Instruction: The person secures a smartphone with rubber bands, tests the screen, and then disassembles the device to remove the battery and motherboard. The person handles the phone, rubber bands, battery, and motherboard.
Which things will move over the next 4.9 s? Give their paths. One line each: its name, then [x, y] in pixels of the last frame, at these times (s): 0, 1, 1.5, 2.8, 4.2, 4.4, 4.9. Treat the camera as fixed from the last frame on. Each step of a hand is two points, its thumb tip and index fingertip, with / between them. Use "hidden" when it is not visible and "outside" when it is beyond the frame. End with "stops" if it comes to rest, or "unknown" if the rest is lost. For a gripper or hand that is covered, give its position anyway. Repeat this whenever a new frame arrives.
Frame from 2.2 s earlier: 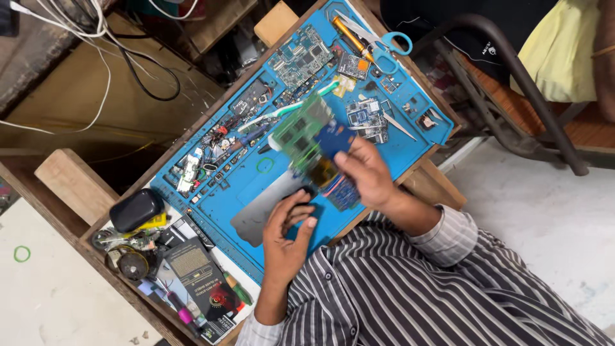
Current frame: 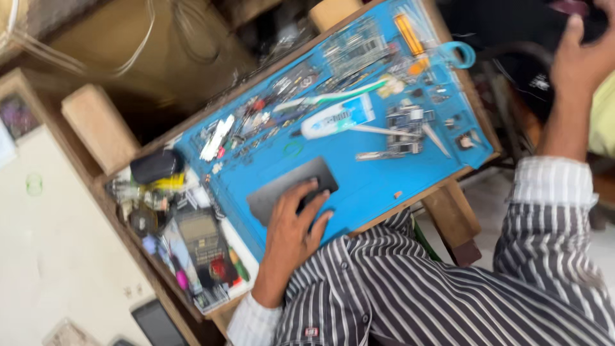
white and blue glue tube: [338, 117] [329, 168] [304, 201] [195, 298] [208, 277] stops
black screen protector with red tab: [205, 252] [205, 252] [205, 252] [242, 218] [257, 201] [239, 216] [240, 211]
black phone battery with white label: hidden hidden hidden [183, 265] [177, 253] [168, 266] [275, 210]
black phone battery: hidden hidden hidden [193, 256] hidden hidden [285, 233]
left hand: [330, 214]/[324, 191] [309, 227]/[301, 204] [292, 231]/[285, 213] [194, 316]/[173, 297] [211, 249]/[189, 247] [196, 265]/[183, 259] [259, 267]/[230, 255]
right hand: [566, 34]/[579, 11] [340, 171]/[318, 160] [311, 205]/[290, 169] [240, 195]/[231, 210] [273, 219]/[248, 205] [270, 234]/[235, 214] [310, 187]/[310, 174]

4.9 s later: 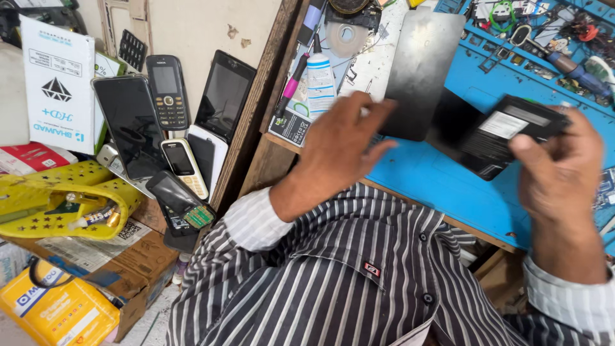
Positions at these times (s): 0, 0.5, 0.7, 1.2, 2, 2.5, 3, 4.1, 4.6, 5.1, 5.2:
black phone battery with white label: [509, 133] [539, 193] [505, 173] [517, 182] stops
black phone battery: [485, 161] [516, 211] [495, 198] [507, 204] stops
green-handled screwdriver: [355, 122] [364, 102] [404, 79] [487, 143] hidden hidden [464, 132] [494, 173] [489, 144] [497, 160] [480, 148]
silver tweezers: [587, 172] [587, 172] [587, 172] [600, 177] [550, 205] [566, 157] [481, 71] [512, 126] [502, 90] [516, 147] [491, 135]
silver tweezers: outside outside outside outside outside outside outside [468, 164] [465, 127] [489, 143] [471, 133]
blue phone motherboard: [605, 189] [605, 189] [605, 189] [605, 189] [605, 189] outside hidden hidden outside stops
small metal nail clipper: [551, 192] [551, 192] [551, 192] [551, 192] [551, 192] [586, 253] hidden outside outside stops
small gray and orange battery: outside outside outside outside hidden hidden hidden outside outside [548, 175] [519, 158]
left hand: [395, 144]/[391, 104] [386, 106]/[395, 86] [421, 87]/[426, 73] [509, 146]/[516, 139] [534, 198]/[572, 184] [540, 156]/[559, 147] [491, 122]/[497, 110] [529, 136]/[532, 162] [516, 87]/[526, 117] [535, 182]/[538, 164] [511, 165]/[510, 149]
right hand: [517, 146]/[532, 136] [527, 196]/[552, 176] [491, 188]/[543, 161] [613, 202]/outside [526, 231]/outside outside outside outside outside [534, 190]/[575, 169] [532, 185]/[597, 160]

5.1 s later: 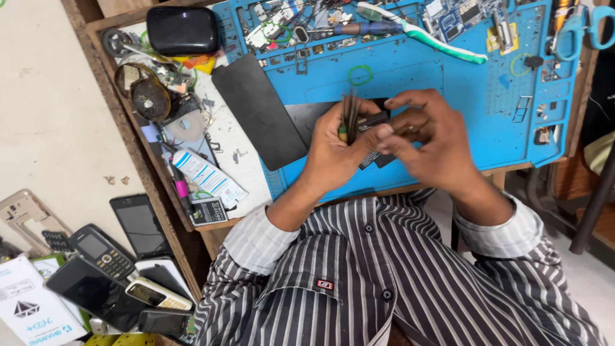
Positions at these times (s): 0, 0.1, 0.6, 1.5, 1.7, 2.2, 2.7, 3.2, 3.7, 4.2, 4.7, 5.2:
black screen protector with red tab: [259, 111] [259, 111] [259, 111] [259, 111] [259, 111] [259, 111] [259, 111] [259, 111] [219, 110] [186, 116] [157, 131] [134, 122]
black phone battery with white label: [375, 152] [375, 152] [375, 152] [375, 152] [375, 152] [358, 136] [404, 117] [447, 89] [439, 97] stops
black phone battery: [385, 159] [385, 159] [385, 159] [385, 159] [385, 159] [378, 165] [397, 95] [383, 96] stops
green-handled screwdriver: [343, 130] [327, 128] [190, 159] [295, 127] [279, 105] hidden hidden hidden [291, 123] stops
silver tweezers: [352, 108] [323, 115] [194, 147] [272, 89] [269, 83] [244, 164] [269, 134] [292, 107] [317, 100] stops
silver tweezers: [347, 111] [323, 117] [186, 151] [283, 102] [284, 91] [245, 175] [268, 144] [289, 117] stops
small gray and orange battery: [373, 121] [351, 120] [216, 144] [209, 150] [209, 150] [209, 150] [209, 150] [209, 150] [209, 150] hidden hidden hidden
green and white toothbrush: [423, 36] [423, 36] [448, 18] outside stops
blue-handled screwdriver: [363, 29] [363, 29] [363, 29] [343, 85] [327, 104] [226, 142] [324, 125] [365, 134] [307, 134] stops
left hand: [381, 126]/[374, 110] [357, 125]/[350, 112] [232, 143]/[205, 129] [298, 69]/[305, 63] [297, 70]/[309, 73] [190, 88]/[217, 91] [343, 142]/[338, 113] [361, 118]/[364, 109] [269, 158]/[265, 123] [243, 145]/[233, 118] [226, 100]/[220, 79] [213, 39]/[203, 22]
right hand: [385, 132]/[399, 96] [381, 130]/[402, 80] [475, 62]/[484, 47] [340, 101]/[346, 67] [337, 137]/[338, 95] [361, 170]/[355, 119] [410, 144]/[423, 93] [448, 113]/[472, 59] [350, 114]/[337, 78] [282, 48]/[286, 37] [316, 61]/[319, 22] [337, 56]/[340, 33]

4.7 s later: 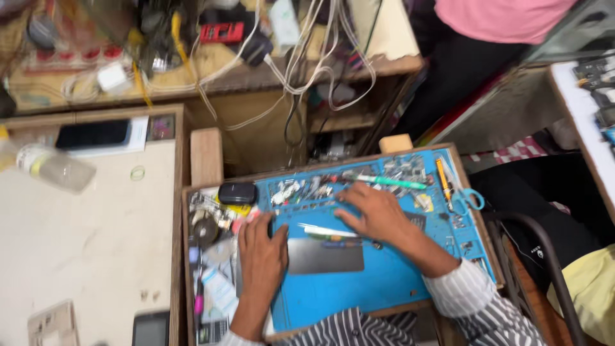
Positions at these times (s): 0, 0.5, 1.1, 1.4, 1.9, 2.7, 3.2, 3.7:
blue-handled screwdriver: [338, 244] [338, 244] [338, 244] [349, 238] [338, 237] [341, 237] stops
left hand: [283, 238]/[283, 225] [284, 205]/[281, 198] [331, 213]/[328, 209] [342, 223]/[340, 217] [348, 234]/[346, 229] [349, 235]/[346, 231] stops
right hand: [339, 214]/[340, 197] [350, 216]/[350, 205] [357, 208]/[357, 197] [410, 129]/[410, 120] [513, 63]/[493, 65] [480, 63]/[464, 64] [511, 76]/[481, 93] [478, 70]/[458, 63]

